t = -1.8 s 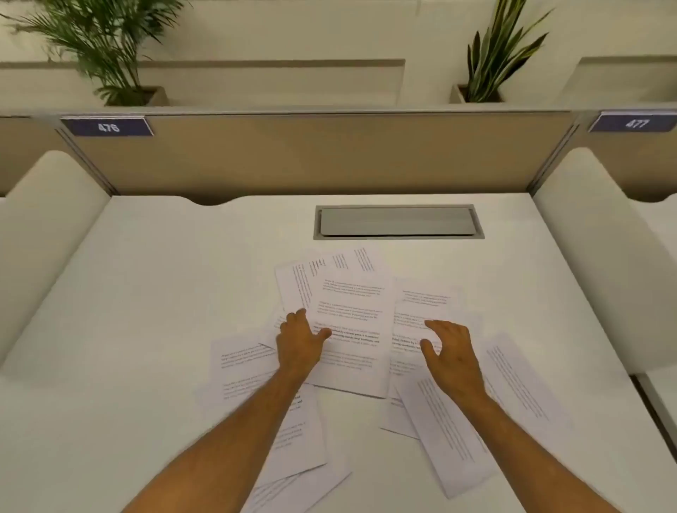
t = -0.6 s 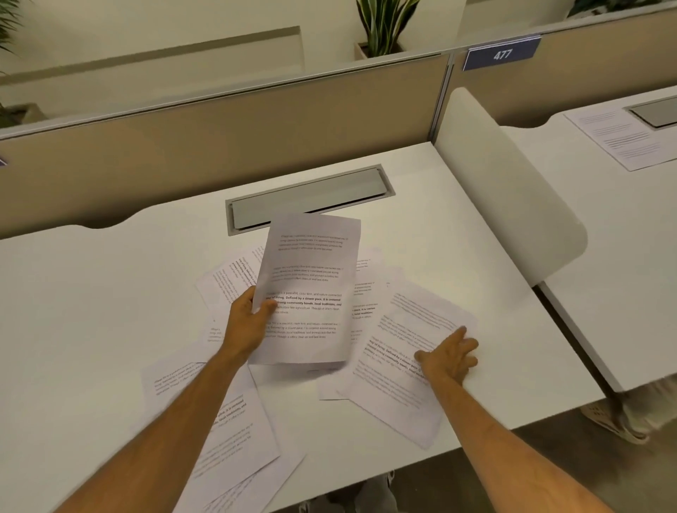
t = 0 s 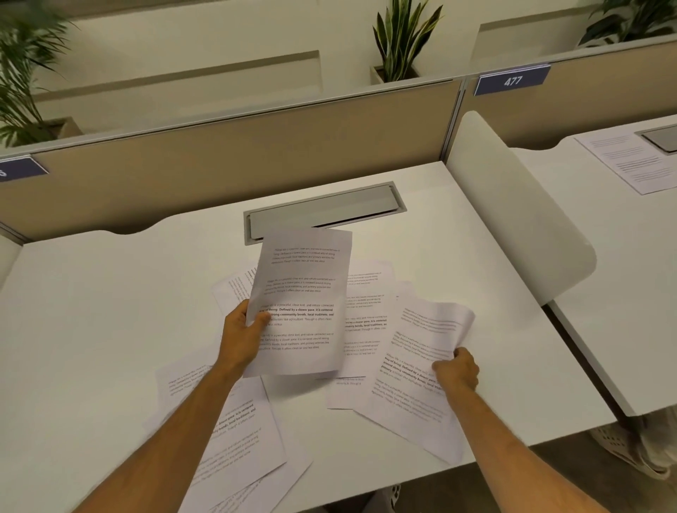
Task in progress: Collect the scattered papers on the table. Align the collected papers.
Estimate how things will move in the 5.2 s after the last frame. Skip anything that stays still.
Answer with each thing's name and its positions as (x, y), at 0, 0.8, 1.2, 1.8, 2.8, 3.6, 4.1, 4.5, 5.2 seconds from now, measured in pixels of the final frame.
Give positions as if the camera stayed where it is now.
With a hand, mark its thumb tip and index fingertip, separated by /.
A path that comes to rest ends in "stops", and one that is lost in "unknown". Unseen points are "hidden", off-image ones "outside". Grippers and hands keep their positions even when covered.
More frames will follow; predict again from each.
printed paper sheet: (300, 303) (245, 301) (243, 291) (243, 302) hidden hidden hidden hidden hidden
printed paper sheet: (416, 372) (348, 341) (368, 316) (304, 283) (300, 315) (300, 310) (299, 279) hidden hidden
printed paper sheet: (366, 315) (366, 315) (370, 247) hidden hidden hidden hidden hidden hidden
overlapping printed paper sheets: (224, 428) (224, 428) (224, 428) (224, 428) (218, 422) (121, 396) (214, 304) (246, 313) (271, 326)
left hand: (266, 310)/(265, 297) (213, 317)/(210, 306) (212, 305)/(211, 294) (255, 305)/(262, 297) (201, 434)/(151, 436) (79, 371)/(81, 365) (169, 313)/(168, 313) (200, 308)/(201, 294) (234, 331)/(226, 311)
right hand: (436, 370)/(443, 360) (361, 332)/(389, 303) (402, 292)/(396, 291) (343, 272)/(342, 267) (330, 303)/(329, 290) (333, 297)/(333, 284) (299, 299)/(295, 286) (289, 292)/(283, 281) (310, 315)/(300, 307)

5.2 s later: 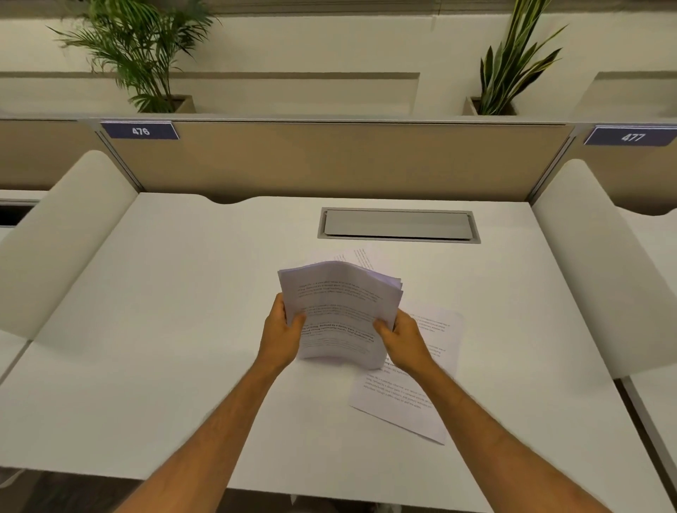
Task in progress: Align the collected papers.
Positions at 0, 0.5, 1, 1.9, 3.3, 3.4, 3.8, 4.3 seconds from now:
printed paper sheet: (413, 376) (404, 362) (422, 343) (337, 271) (319, 306) (317, 308) (340, 260) (298, 260)
overlapping printed paper sheets: (338, 315) (317, 298) (291, 260) (241, 253) (248, 270) (241, 272) (237, 277) (248, 267)
printed paper sheet: (354, 257) (354, 257) (354, 257) (354, 257) (299, 316) (299, 324) (328, 213) (283, 206)
printed paper sheet: (292, 321) (292, 321) (292, 321) (292, 321) (292, 321) (292, 321) (320, 330) (277, 354)
left hand: (304, 311)/(301, 291) (283, 286)/(291, 282) (264, 255)/(269, 244) (215, 254)/(217, 246) (219, 271)/(222, 260) (214, 274)/(217, 263) (210, 275)/(214, 262) (264, 273)/(271, 265)
right hand: (375, 316)/(367, 306) (417, 346)/(446, 347) (441, 361)/(455, 358) (347, 287)/(376, 296) (353, 311)/(374, 295) (356, 312)/(371, 304) (378, 273)/(381, 260) (350, 270)/(359, 256)

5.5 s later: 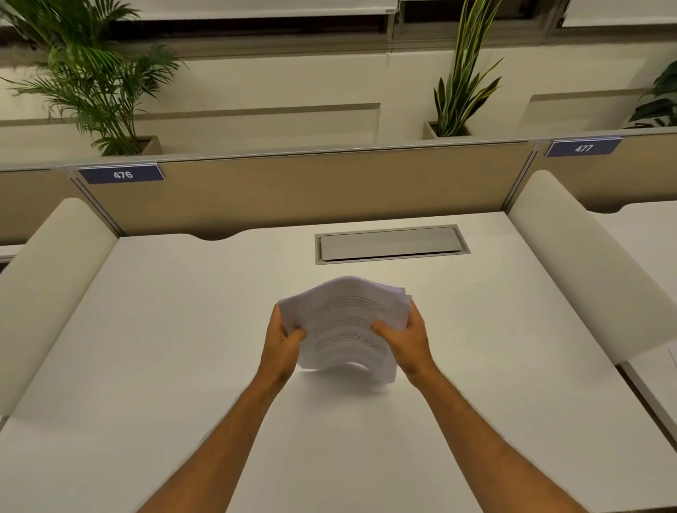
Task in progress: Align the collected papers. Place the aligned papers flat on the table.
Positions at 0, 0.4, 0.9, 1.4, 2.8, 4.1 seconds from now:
printed paper sheet: (345, 328) (344, 335) (342, 308) (346, 332) (345, 299) (281, 265)
left hand: (309, 333)/(304, 305) (304, 315)/(308, 303) (280, 303)/(269, 286) (288, 316)/(295, 311) (294, 297)/(311, 287) (244, 262)/(247, 261)
right hand: (370, 323)/(381, 299) (380, 326)/(387, 307) (404, 313)/(408, 302) (408, 311)/(408, 295) (382, 298)/(375, 290) (314, 264)/(311, 261)

